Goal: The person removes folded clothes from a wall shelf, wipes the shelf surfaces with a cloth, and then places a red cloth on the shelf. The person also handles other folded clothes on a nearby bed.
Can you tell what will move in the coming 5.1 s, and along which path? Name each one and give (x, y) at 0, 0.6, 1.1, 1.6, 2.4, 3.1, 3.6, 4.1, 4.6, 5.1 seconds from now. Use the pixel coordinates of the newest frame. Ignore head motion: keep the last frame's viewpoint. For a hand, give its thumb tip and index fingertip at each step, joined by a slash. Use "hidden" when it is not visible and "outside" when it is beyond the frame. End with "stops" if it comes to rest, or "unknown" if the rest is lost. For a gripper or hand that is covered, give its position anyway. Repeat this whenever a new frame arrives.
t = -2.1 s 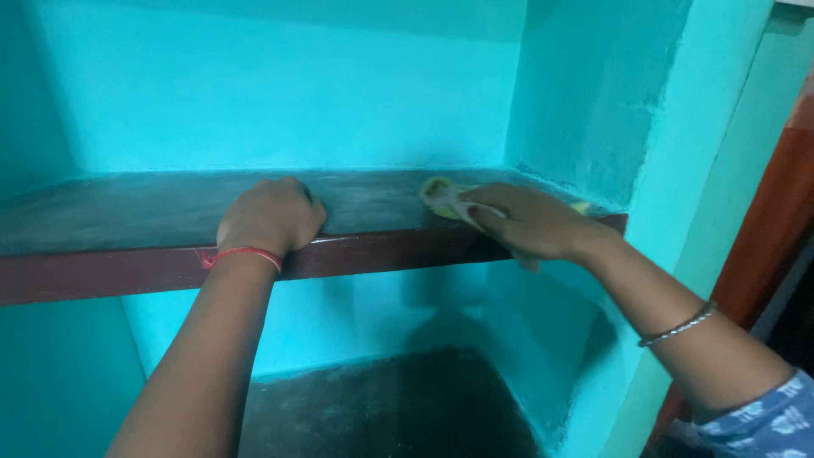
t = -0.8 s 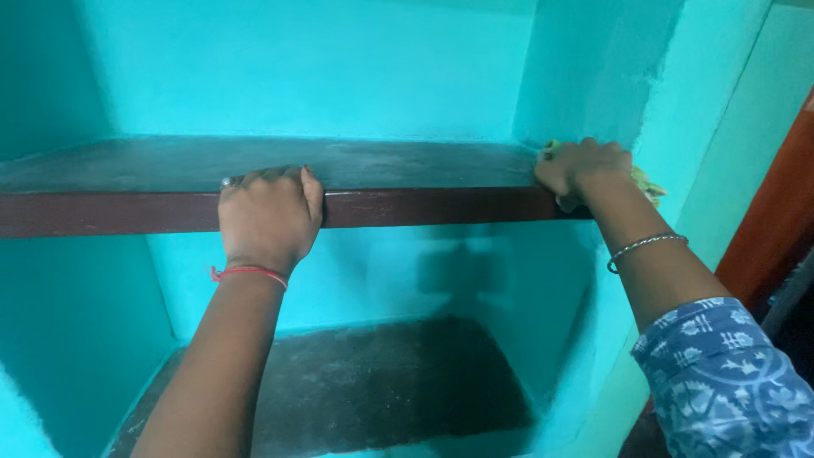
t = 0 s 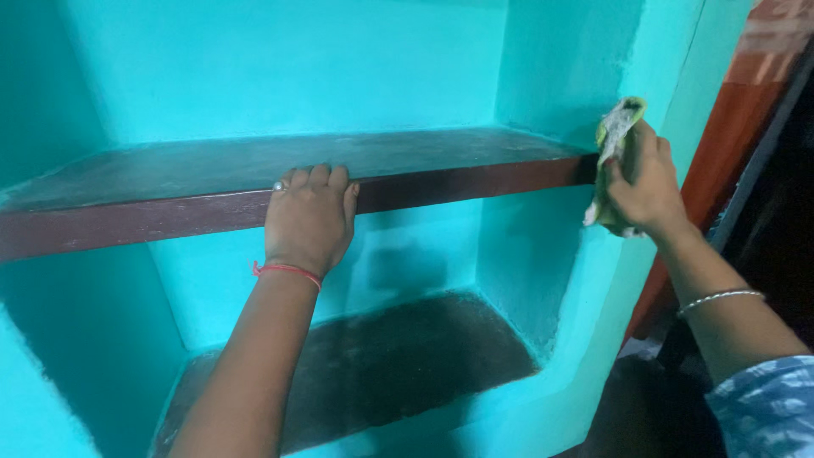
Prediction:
green and white cleaning cloth: (614, 159) (476, 200) (438, 181) (226, 213) (5, 185) (34, 259) (138, 237) (162, 204) (196, 199) (296, 190)
left hand: (355, 188)/(337, 190) (341, 201)/(316, 174) (108, 251)/(22, 192) outside outside outside outside (63, 283)/(71, 263) (88, 238)/(78, 249) (80, 234)/(50, 216)
right hand: (612, 166)/(637, 120) (480, 237)/(479, 209) (419, 216)/(433, 174) (214, 260)/(207, 213) (31, 251)/outside (1, 239)/outside (61, 228)/(66, 244) (140, 193)/(120, 183) (179, 188)/(180, 184) (291, 192)/(283, 184)

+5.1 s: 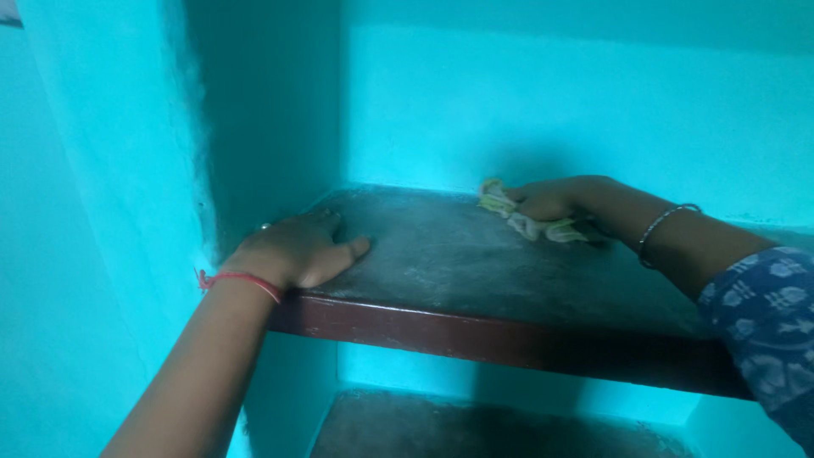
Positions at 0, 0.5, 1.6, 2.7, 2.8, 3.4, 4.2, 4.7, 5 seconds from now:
green and white cleaning cloth: (524, 219) (497, 234) (577, 203) outside outside outside (730, 239) (514, 219) (409, 212)
left hand: (364, 240)/(335, 214) (371, 243)/(349, 217) (601, 243)/(575, 224) (558, 222)/(523, 219) (556, 223)/(527, 216) (499, 231)/(467, 250) (289, 256)/(285, 257) (281, 267)/(287, 266) (297, 275)/(285, 213)
right hand: (522, 221)/(507, 208) (525, 240)/(500, 220) (590, 209)/(555, 199) outside outside outside (713, 245)/(725, 229) (482, 222)/(504, 205) (390, 219)/(420, 213)

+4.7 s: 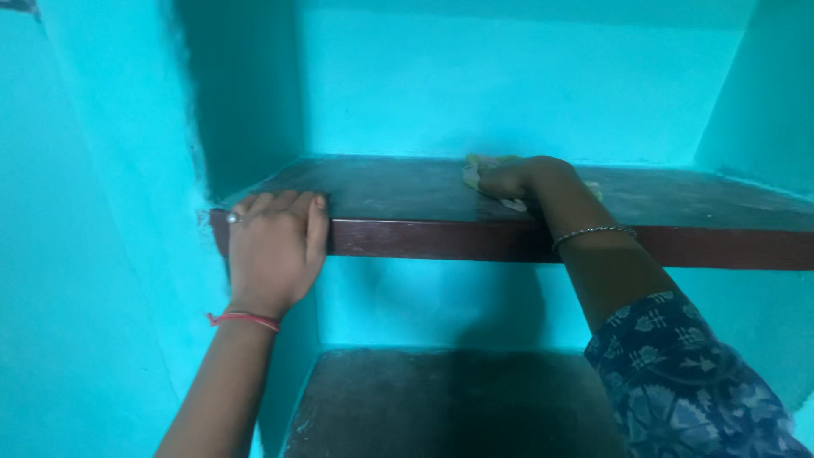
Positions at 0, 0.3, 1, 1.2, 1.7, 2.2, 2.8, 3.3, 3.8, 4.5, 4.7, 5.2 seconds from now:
green and white cleaning cloth: (490, 178) (403, 176) (374, 199) (445, 199) (640, 203) (530, 314) (345, 443) (348, 415) (365, 406) (367, 355) (367, 354) (393, 358)
left hand: (318, 204)/(316, 209) (333, 208)/(320, 162) (335, 201)/(313, 158) (331, 203)/(314, 165) (334, 227)/(303, 195) (330, 317)/(300, 262) outside/(269, 448) outside/(323, 437) (343, 427)/(322, 389) (347, 431)/(327, 398) stops
right hand: (465, 179)/(481, 169) (389, 180)/(411, 178) (363, 201)/(364, 192) (451, 203)/(442, 192) (636, 208)/(632, 204) (530, 344)/(527, 330) outside (342, 444)/(333, 433) (332, 444)/(329, 417) (349, 372)/(345, 350) (348, 365)/(346, 344) (381, 364)/(379, 347)

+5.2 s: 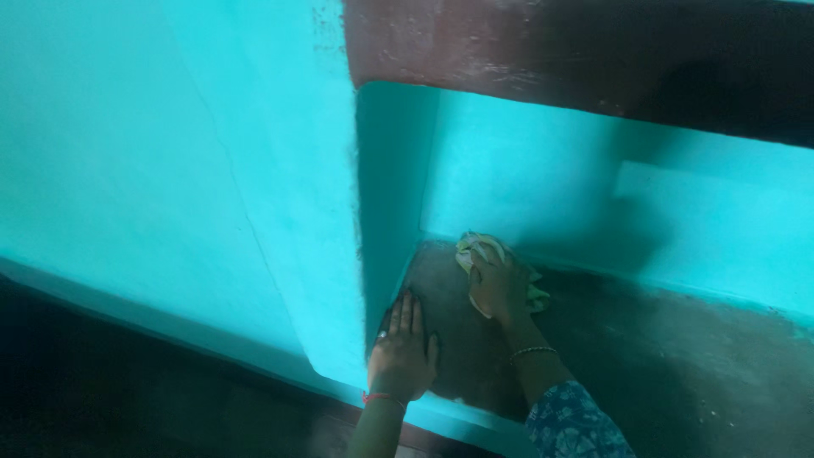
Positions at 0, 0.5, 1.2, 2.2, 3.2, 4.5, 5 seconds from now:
green and white cleaning cloth: (490, 263) (546, 277) (553, 307) (608, 360) (592, 333) (549, 287) (654, 313)
left hand: (434, 335)/(411, 297) (425, 334)/(403, 296) (424, 335)/(404, 298) (425, 332)/(410, 300) (495, 351)/(470, 314) (483, 348)/(468, 314) (482, 345)/(466, 312)
right hand: (475, 268)/(473, 248) (531, 273)/(540, 254) (532, 307)/(540, 278) (587, 378)/(584, 338) (574, 341)/(569, 313) (534, 294)/(531, 278) (641, 314)/(635, 296)

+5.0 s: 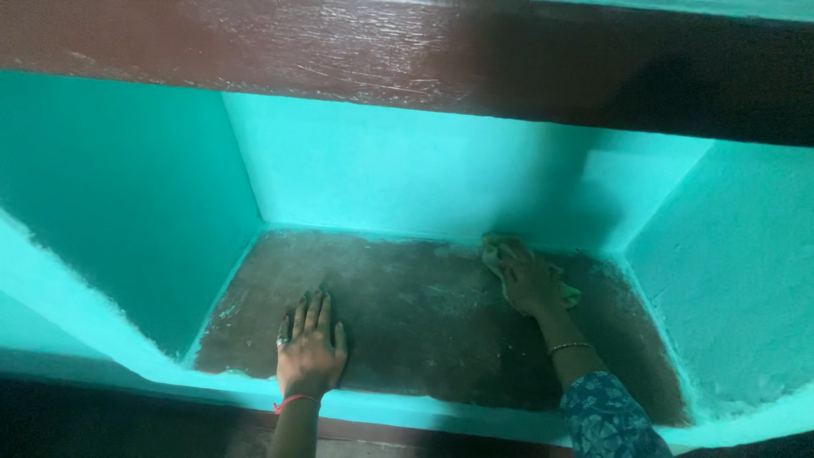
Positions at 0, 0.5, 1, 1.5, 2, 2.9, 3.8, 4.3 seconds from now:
green and white cleaning cloth: (516, 267) (415, 306) (516, 302) (441, 343) (604, 337) (478, 263) (601, 278) (602, 269)
left hand: (338, 324)/(323, 292) (340, 325)/(325, 294) (339, 325)/(324, 292) (341, 325)/(327, 294) (415, 328)/(398, 298) (478, 326)/(460, 296) stops
right hand: (505, 270)/(502, 254) (393, 340)/(389, 305) (503, 316)/(498, 297) (433, 375)/(423, 351) (592, 348)/(578, 327) (469, 282)/(460, 267) (581, 267)/(589, 248) (584, 255)/(595, 241)

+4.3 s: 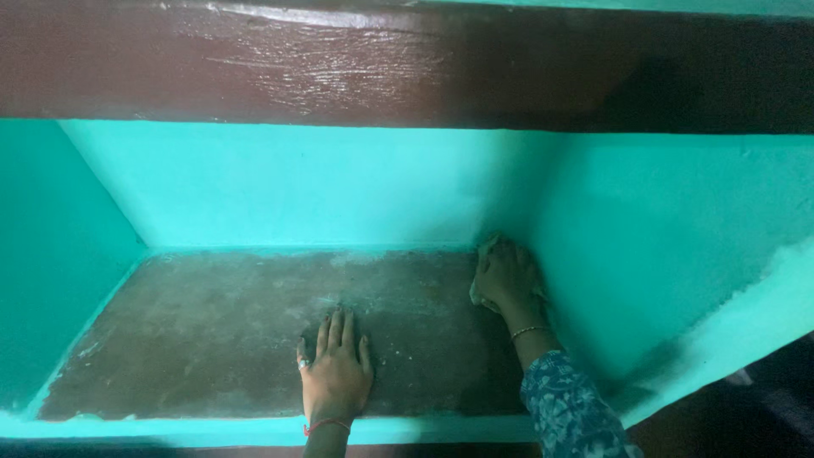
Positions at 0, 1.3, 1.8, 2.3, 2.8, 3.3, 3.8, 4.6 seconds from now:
green and white cleaning cloth: (504, 270) (390, 362) (405, 325) (461, 292) (532, 355) (461, 382) (342, 378) (262, 397)
left hand: (362, 342)/(346, 313) (346, 351)/(332, 318) (354, 350)/(340, 320) (353, 347)/(341, 319) (350, 351)/(339, 322) (320, 365)/(316, 332) (173, 375)/(163, 350) (175, 389)/(165, 355)
right hand: (484, 257)/(497, 242) (368, 390)/(372, 356) (377, 349)/(380, 324) (434, 296)/(443, 273) (503, 349)/(515, 323) (436, 394)/(442, 369) (313, 400)/(326, 367) (238, 440)/(234, 406)

